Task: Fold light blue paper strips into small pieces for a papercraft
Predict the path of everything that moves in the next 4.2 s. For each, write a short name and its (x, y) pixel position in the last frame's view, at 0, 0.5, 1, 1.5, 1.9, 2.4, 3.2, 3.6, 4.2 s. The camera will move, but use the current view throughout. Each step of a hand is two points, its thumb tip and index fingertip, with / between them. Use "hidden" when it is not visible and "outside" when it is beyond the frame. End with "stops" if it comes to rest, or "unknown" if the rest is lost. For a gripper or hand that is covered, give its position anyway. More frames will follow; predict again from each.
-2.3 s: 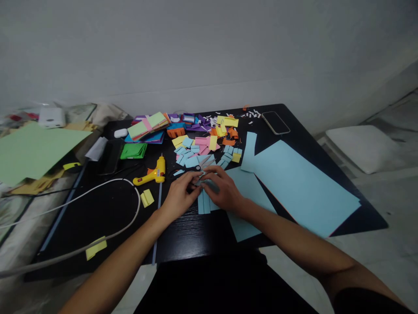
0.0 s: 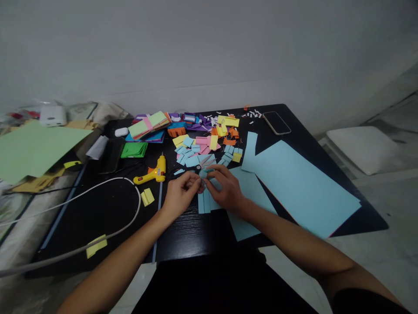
left hand: (202, 180)/(201, 182) (202, 180)/(201, 182) (201, 177)/(200, 181) (203, 181)/(201, 173) (198, 180)/(200, 172) (199, 181)/(202, 173) stops
right hand: (207, 179)/(206, 180) (207, 180)/(205, 181) (205, 182)/(202, 182) (206, 180)/(201, 180) (205, 181)/(204, 167) (204, 179)/(202, 170) (203, 179)/(203, 175) (203, 182)/(204, 175) (204, 179)/(205, 179)

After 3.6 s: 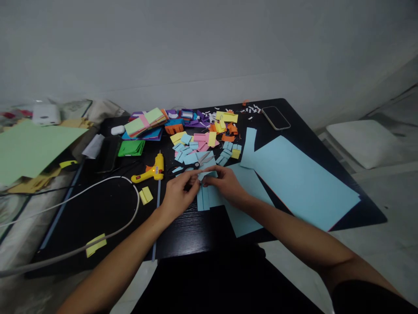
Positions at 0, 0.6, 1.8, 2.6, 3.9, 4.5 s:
left hand: (198, 181)/(203, 172) (203, 181)/(202, 172) (197, 178)/(198, 173) (197, 178)/(197, 174) (198, 178)/(200, 176) (199, 177)/(199, 180)

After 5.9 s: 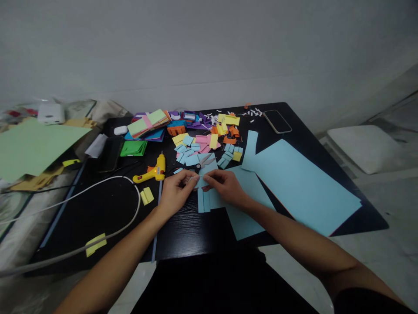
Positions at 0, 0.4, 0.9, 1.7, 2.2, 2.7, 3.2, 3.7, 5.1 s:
left hand: (198, 177)/(198, 180) (200, 178)/(200, 181) (199, 176)/(200, 172) (200, 177)/(200, 180) (191, 170)/(191, 176) (201, 180)/(200, 181) (201, 179)/(201, 177) (196, 180)/(200, 179) (201, 178)/(196, 171)
right hand: (202, 178)/(201, 181) (202, 181)/(201, 179) (203, 176)/(205, 177) (201, 180)/(203, 181) (206, 172)/(209, 172) (202, 181)/(202, 177) (204, 179)/(204, 177) stops

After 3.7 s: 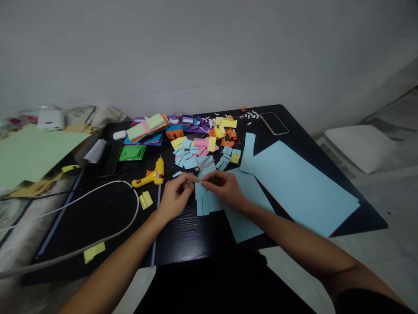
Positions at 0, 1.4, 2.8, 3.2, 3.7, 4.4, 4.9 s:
left hand: (194, 183)/(199, 182) (199, 181)/(194, 175) (199, 183)/(199, 179) (197, 179)/(195, 180) (198, 181)/(196, 180) (196, 186)/(198, 188) (198, 183)/(200, 183)

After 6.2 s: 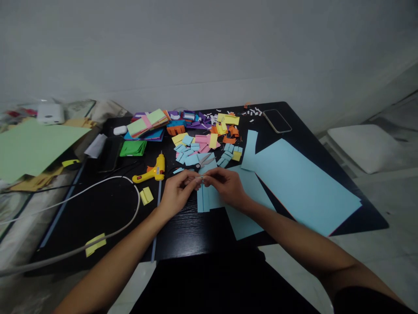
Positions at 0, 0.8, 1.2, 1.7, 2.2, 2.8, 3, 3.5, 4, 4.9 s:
right hand: (202, 178)/(203, 179) (203, 179)/(205, 172) (203, 180)/(206, 169) (203, 178)/(205, 173) (201, 181)/(206, 177) (201, 181)/(203, 179) (201, 181)/(203, 180) (202, 181)/(205, 177) (203, 180)/(204, 178) (202, 181)/(204, 173)

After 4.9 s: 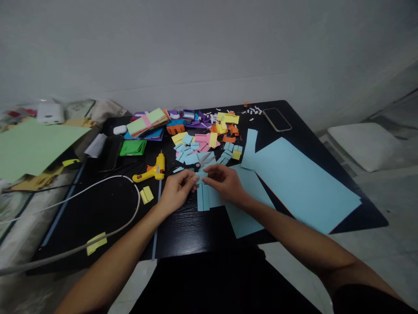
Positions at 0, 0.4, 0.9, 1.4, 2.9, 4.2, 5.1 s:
small light blue paper strip: (201, 177) (201, 175) (208, 171) (212, 165) (208, 167) (214, 165) (203, 177)
yellow hot glue gun: (155, 171) (155, 171) (155, 171) (158, 168) (185, 175) (169, 165) (154, 172)
left hand: (199, 177)/(197, 183) (202, 178)/(197, 181) (180, 170)/(186, 165) (151, 176)/(154, 167) (191, 178)/(183, 183) (171, 172)/(169, 168) (202, 180)/(198, 183)
right hand: (202, 180)/(204, 172) (202, 179)/(203, 173) (207, 169)/(205, 164) (208, 170)/(214, 162) (208, 169)/(212, 166) (214, 160)/(214, 164) (199, 186)/(205, 174)

